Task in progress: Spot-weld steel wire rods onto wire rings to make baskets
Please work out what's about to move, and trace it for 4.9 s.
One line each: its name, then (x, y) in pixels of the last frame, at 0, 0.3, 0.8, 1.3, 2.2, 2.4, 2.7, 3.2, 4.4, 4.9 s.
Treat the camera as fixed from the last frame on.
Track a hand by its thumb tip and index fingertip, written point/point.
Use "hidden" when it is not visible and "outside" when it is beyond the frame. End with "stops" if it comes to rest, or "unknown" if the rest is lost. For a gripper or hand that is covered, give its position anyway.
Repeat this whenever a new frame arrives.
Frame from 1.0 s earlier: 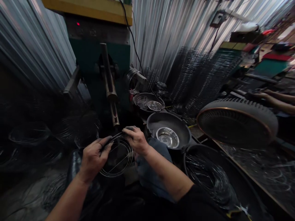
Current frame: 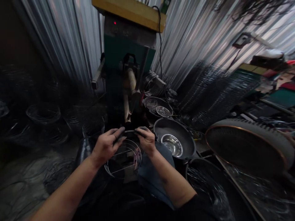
round wire basket with handle: (123, 156) (130, 159) (131, 164) (131, 155) (133, 157) (134, 157) (133, 156) (131, 154) (122, 139) (127, 155)
left hand: (124, 137)/(124, 128) (124, 132)/(128, 125) (129, 121)/(129, 121) (126, 115)/(127, 115) (125, 116)/(127, 117) (125, 117)/(127, 117) (126, 117)/(126, 119) (125, 117)/(127, 117) (122, 120)/(120, 119) (122, 135)/(122, 132)
right hand: (137, 132)/(134, 131) (140, 128)/(134, 126) (138, 121)/(135, 121) (135, 116)/(132, 116) (137, 116)/(133, 115) (136, 116)/(133, 116) (137, 117)/(133, 116) (139, 117)/(135, 117) (137, 133)/(135, 132) (131, 154)/(133, 152)

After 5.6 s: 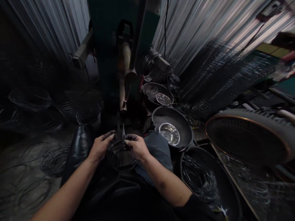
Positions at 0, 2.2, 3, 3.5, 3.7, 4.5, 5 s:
round wire basket with handle: (122, 153) (126, 160) (121, 154) (120, 145) (121, 144) (125, 139) (128, 144)
yellow-handled pliers: hidden (232, 196) (135, 161) (150, 156) (189, 165) hidden hidden
left hand: (116, 135)/(116, 131) (112, 146)/(112, 147) (102, 141)/(103, 143) (102, 131)/(103, 134) unknown
right hand: (124, 141)/(125, 138) (233, 198)/(232, 196) (139, 184)/(138, 174) (151, 171)/(149, 163) (182, 167)/(183, 169) (137, 115)/(136, 117) (135, 103)/(138, 106)

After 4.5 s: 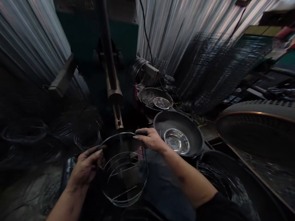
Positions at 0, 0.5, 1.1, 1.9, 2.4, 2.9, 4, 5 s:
round wire basket with handle: (125, 172) (129, 179) (130, 181) (136, 182) (129, 173) (119, 176) (106, 170) (101, 142)
short steel wire rod: hidden hidden hidden hidden hidden hidden (135, 157) (119, 127)
left hand: (103, 150)/(104, 146) (100, 139)/(98, 144) (100, 137)/(103, 134) (110, 176)/(119, 177) (109, 179)/(110, 180) (105, 177)/(108, 189) (97, 178)/(100, 170) (94, 147)/(95, 143)
right hand: (134, 136)/(134, 138) (129, 123)/(133, 124) (129, 122)/(133, 122) (136, 144)/(138, 144) (163, 138)/(162, 136) (167, 140)/(170, 142) (138, 159)/(139, 158) (120, 129)/(124, 130)

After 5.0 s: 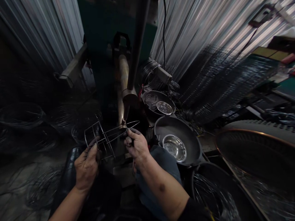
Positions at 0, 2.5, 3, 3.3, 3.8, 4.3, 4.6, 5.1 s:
round wire basket with handle: (104, 140) hidden hidden hidden (105, 163) (105, 153) (106, 144) (107, 135)
short steel wire rod: hidden hidden hidden (187, 149) (165, 160) (125, 144) (124, 135) (125, 124)
right hand: (126, 130)/(129, 130) (167, 146)/(166, 141) (181, 147)/(180, 143) (183, 149)/(182, 146) (163, 163)/(162, 164) (126, 148)/(126, 150) (125, 137)/(126, 140) (125, 126)/(127, 129)

